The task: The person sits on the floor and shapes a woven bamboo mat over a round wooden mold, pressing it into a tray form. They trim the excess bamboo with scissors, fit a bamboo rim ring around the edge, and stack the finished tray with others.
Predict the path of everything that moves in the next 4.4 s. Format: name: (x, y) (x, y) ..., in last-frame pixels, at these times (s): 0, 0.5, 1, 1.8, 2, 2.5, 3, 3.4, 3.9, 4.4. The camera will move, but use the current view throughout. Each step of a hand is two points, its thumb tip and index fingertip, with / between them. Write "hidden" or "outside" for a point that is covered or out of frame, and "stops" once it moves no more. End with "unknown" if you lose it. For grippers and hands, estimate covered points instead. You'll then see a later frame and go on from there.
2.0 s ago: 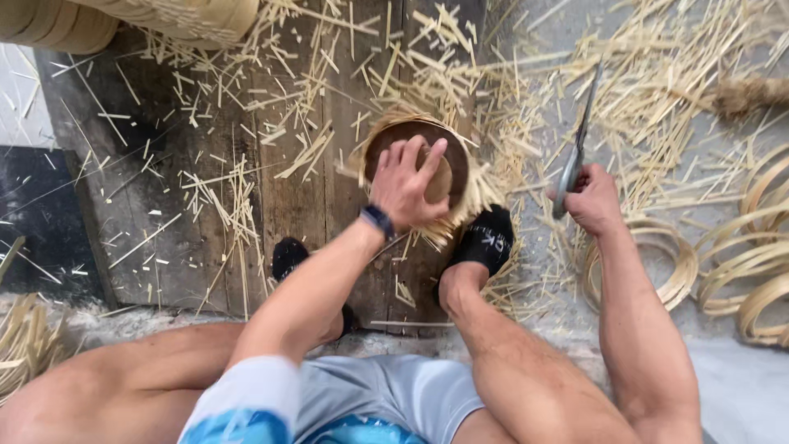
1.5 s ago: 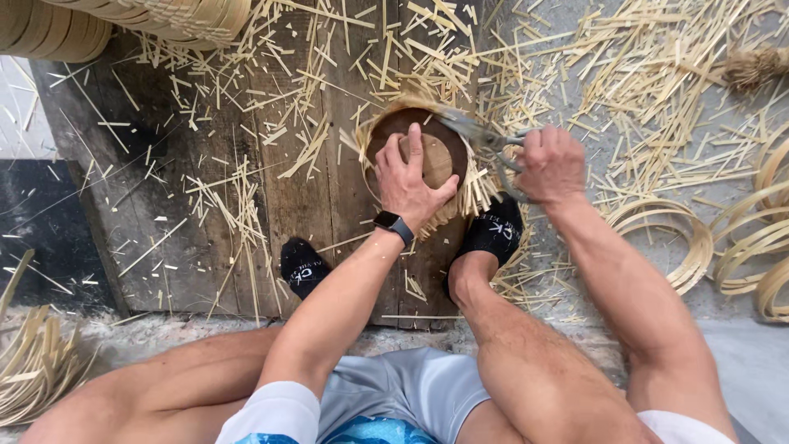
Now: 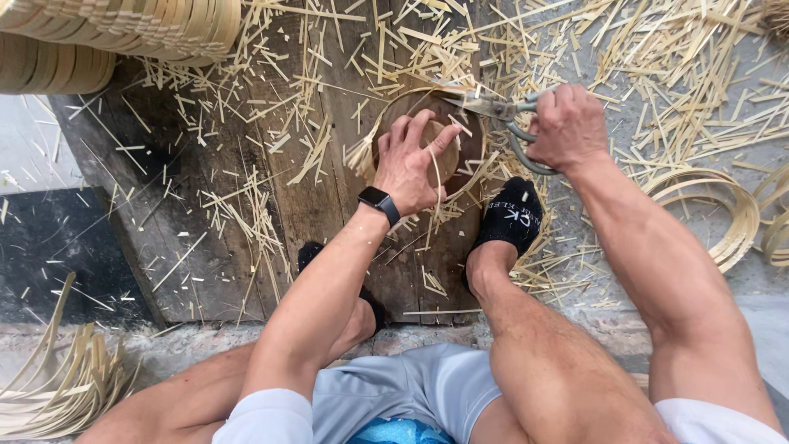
large metal scissors: (503, 111) (522, 106) (518, 112) (514, 121) (503, 118) (517, 124) (506, 121) (576, 76) (595, 70) (595, 70)
round wooden mold with knob: (429, 146) (427, 144) (426, 147) (430, 154) (428, 154) (424, 155) (424, 154) (424, 154) (441, 163) (441, 163)
round woven bamboo tray: (428, 144) (426, 144) (425, 146) (430, 152) (428, 154) (424, 155) (424, 154) (424, 154) (443, 165) (438, 161)
left hand: (442, 188)/(459, 123) (442, 190)/(459, 132) (459, 172)/(424, 108) (448, 187)/(460, 128) (451, 191)/(460, 125) (456, 192)/(461, 132) (435, 203)/(468, 157) (447, 172)/(449, 118) (443, 105)/(433, 104) (386, 133)/(380, 131)
right hand: (546, 118)/(557, 117) (548, 120)/(569, 120) (537, 128)/(562, 109) (532, 134)/(563, 117) (538, 123)/(552, 119) (548, 128)/(561, 121) (521, 133)/(556, 109) (567, 103)/(596, 100) (479, 142)/(487, 144) (480, 169)/(484, 165)

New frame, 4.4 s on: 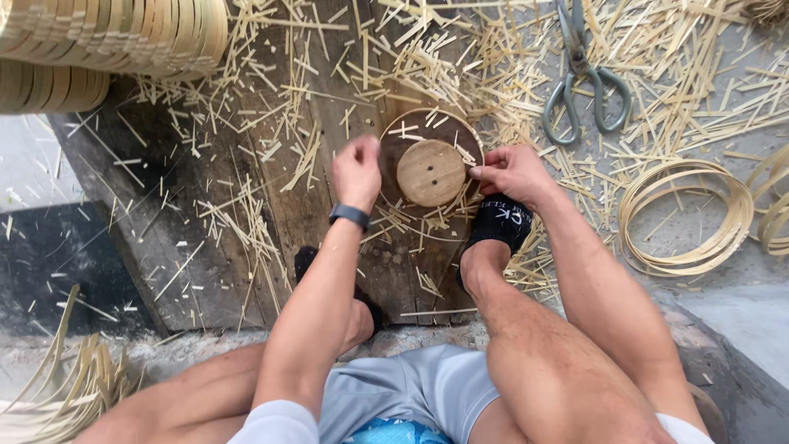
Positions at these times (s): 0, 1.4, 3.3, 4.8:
round wooden mold with knob: (430, 163) (425, 145) (605, 113) outside
round woven bamboo tray: (430, 162) (409, 133) hidden hidden
left hand: (377, 136)/(372, 135) (386, 175)/(371, 153) unknown
right hand: (473, 169)/(477, 164) (461, 153)/(485, 118) (486, 176)/(489, 170) outside

